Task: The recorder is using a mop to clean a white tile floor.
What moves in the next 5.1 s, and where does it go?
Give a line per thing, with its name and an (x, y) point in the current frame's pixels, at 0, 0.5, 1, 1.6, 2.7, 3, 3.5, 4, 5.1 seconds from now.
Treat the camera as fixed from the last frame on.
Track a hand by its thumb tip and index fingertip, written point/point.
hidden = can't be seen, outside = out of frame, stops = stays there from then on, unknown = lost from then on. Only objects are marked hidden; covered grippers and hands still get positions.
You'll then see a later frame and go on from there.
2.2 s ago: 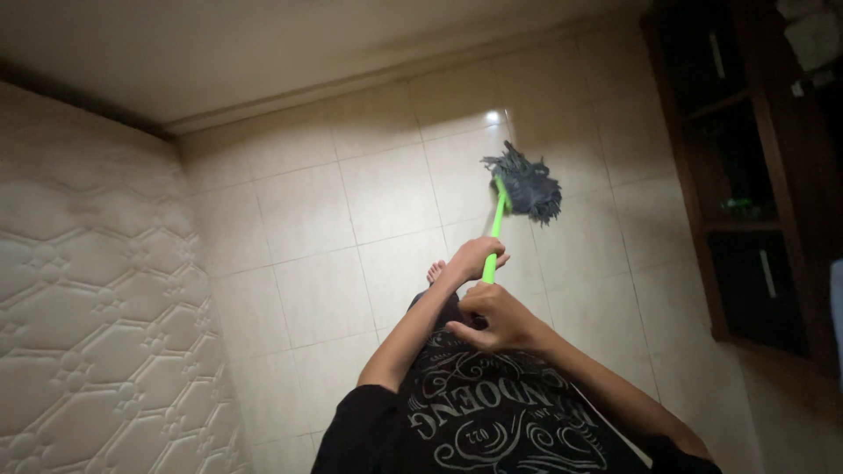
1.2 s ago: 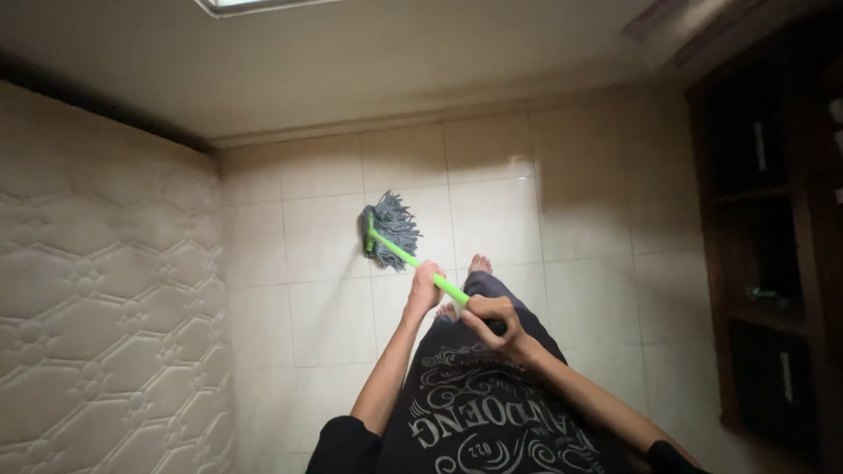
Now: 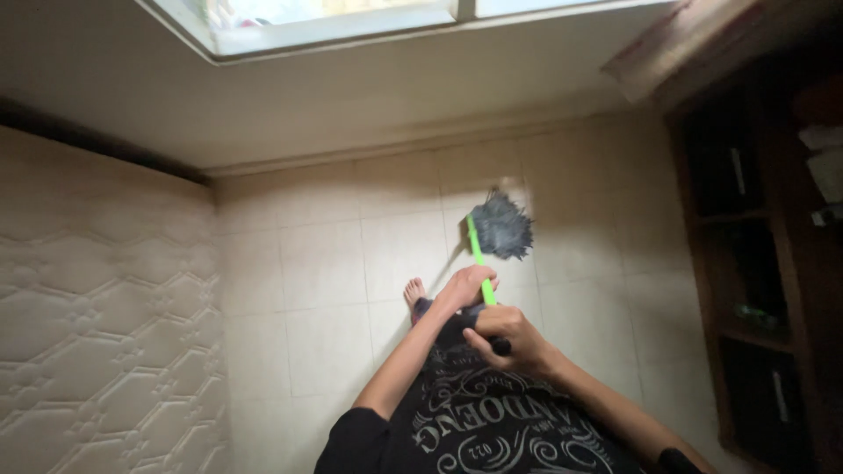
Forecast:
green-handled mop with gray strings: (477, 250) (395, 257) (449, 254) (547, 256) (411, 318) (497, 312) (527, 335) (424, 385) (594, 450)
left hand: (496, 282)/(488, 284) (429, 286)/(429, 284) (493, 290)/(483, 288) (553, 286)/(545, 286) (463, 338)/(463, 339) (530, 334)/(522, 338) (535, 358)/(528, 354) (463, 396)/(459, 393) (592, 447)/(578, 448)
right hand: (470, 336)/(494, 342) (454, 313)/(470, 320) (509, 320)/(525, 334) (514, 339)/(531, 349) (500, 395)/(511, 408) (521, 423)/(545, 439) (491, 445)/(514, 455) outside outside

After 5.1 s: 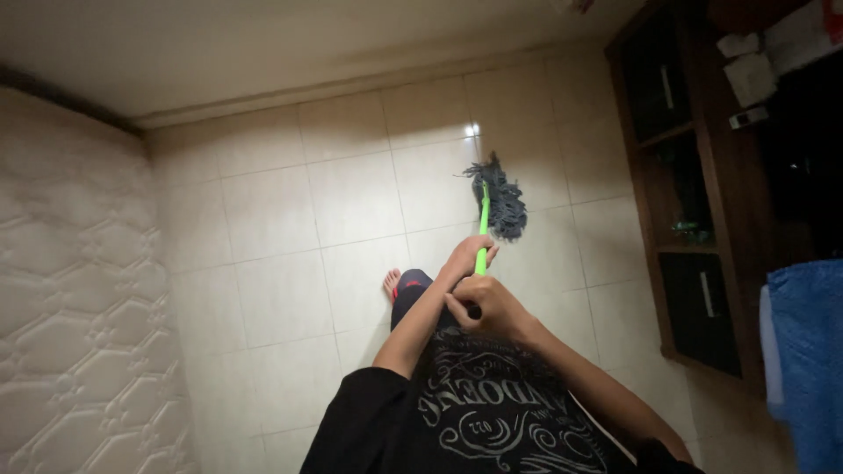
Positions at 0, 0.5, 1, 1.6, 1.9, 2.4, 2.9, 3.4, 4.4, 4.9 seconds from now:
green-handled mop with gray strings: (485, 217) (402, 261) (331, 282) (456, 267) (459, 270) (363, 323) (357, 336) (485, 360) (348, 431) (366, 434)
left hand: (498, 247)/(488, 254) (445, 289)/(440, 286) (380, 297)/(377, 296) (482, 294)/(477, 293) (470, 302)/(465, 303) (406, 347)/(408, 342) (414, 344)/(411, 340) (515, 367)/(505, 368) (397, 437)/(397, 432) (421, 431)/(417, 427)
right hand: (450, 301)/(466, 308) (428, 329)/(447, 337) (391, 335)/(405, 344) (436, 362)/(454, 374) (411, 374)/(429, 381) (395, 421)/(417, 427) (436, 411)/(446, 421) outside outside outside

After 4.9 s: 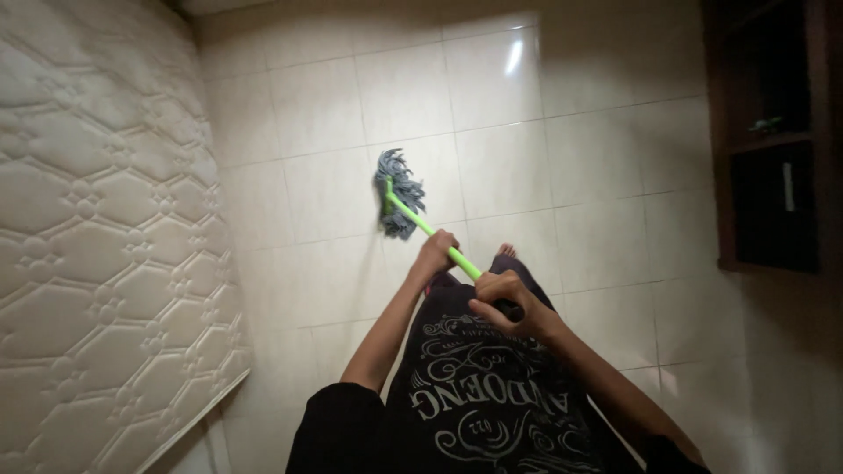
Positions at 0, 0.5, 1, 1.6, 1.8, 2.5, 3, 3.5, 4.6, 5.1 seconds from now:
green-handled mop with gray strings: (415, 219) (574, 233) (553, 243) (407, 260) (412, 261) (567, 260) (558, 271) (428, 284) (556, 285) (486, 314)
left hand: (460, 251)/(456, 248) (580, 268)/(569, 270) (565, 282)/(558, 280) (454, 284)/(446, 286) (457, 287)/(456, 284) (576, 291)/(566, 291) (566, 301)/(556, 300) (462, 305)/(459, 304) (550, 311)/(547, 309) (501, 336)/(499, 333)
right hand: (473, 304)/(500, 307) (575, 345)/(598, 352) (593, 357)/(616, 368) (486, 350)/(501, 353) (500, 351)/(514, 356) (574, 370)/(594, 380) (576, 388)/(592, 399) (507, 375)/(520, 380) (520, 397)/(535, 402) (501, 439)/(528, 445)

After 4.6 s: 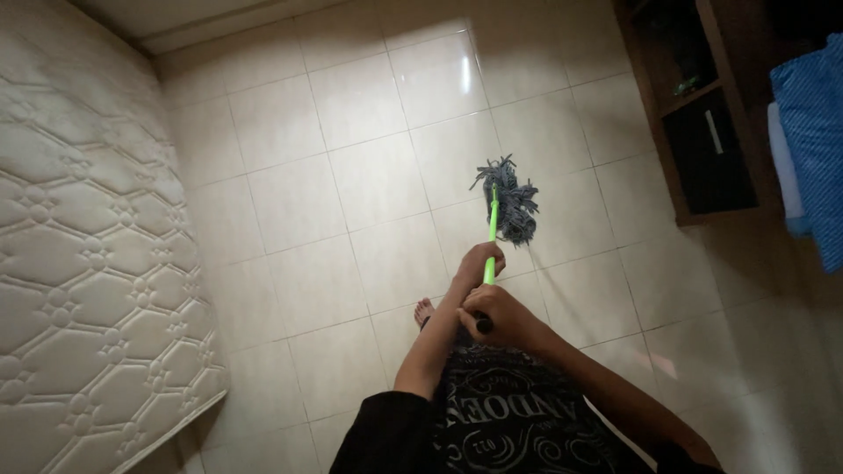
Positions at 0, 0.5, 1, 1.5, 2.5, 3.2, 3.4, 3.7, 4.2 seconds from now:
green-handled mop with gray strings: (494, 224) (430, 256) (368, 303) (489, 285) (457, 305) (427, 315) (479, 309) (534, 301) (491, 320)
left hand: (501, 263)/(499, 261) (458, 292)/(456, 291) (426, 310)/(416, 314) (525, 309)/(521, 308) (484, 329)/(477, 329) (476, 334)/(469, 333) (517, 334)/(512, 327) (536, 336)/(532, 326) (509, 348)/(506, 344)
right hand: (461, 316)/(475, 319) (439, 348)/(465, 351) (448, 361)/(459, 357) (556, 377)/(573, 386) (500, 409)/(520, 414) (502, 407)/(516, 414) (522, 414)/(543, 423) (501, 412)/(512, 415) (502, 436)/(526, 440)

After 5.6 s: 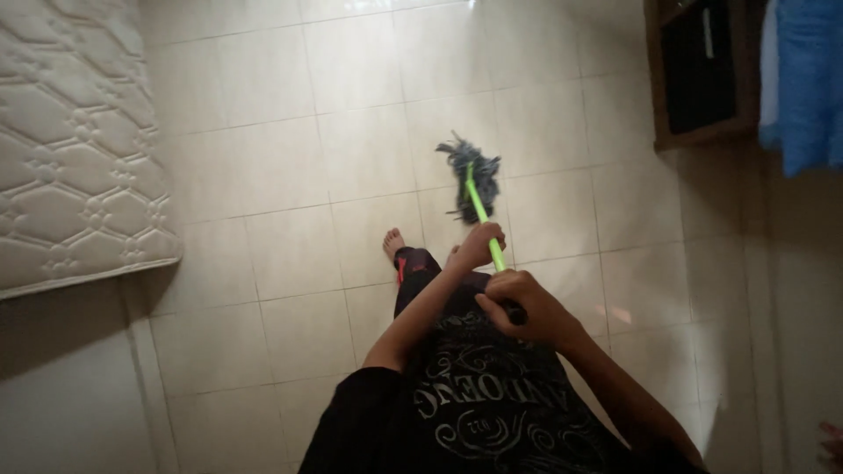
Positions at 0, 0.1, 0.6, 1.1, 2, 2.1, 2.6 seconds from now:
green-handled mop with gray strings: (477, 204) (496, 197) (461, 201) (340, 228) (417, 236) (466, 234) (464, 233)
left hand: (503, 244)/(497, 244) (511, 240)/(504, 242) (483, 249)/(479, 244) (391, 269)/(390, 264) (462, 281)/(462, 278) (487, 280)/(486, 279) (479, 273)/(473, 271)
right hand: (480, 300)/(504, 306) (479, 301)/(500, 305) (448, 310)/(473, 315) (372, 323)/(398, 323) (438, 338)/(454, 343) (450, 341)/(466, 348) (431, 345)/(453, 351)

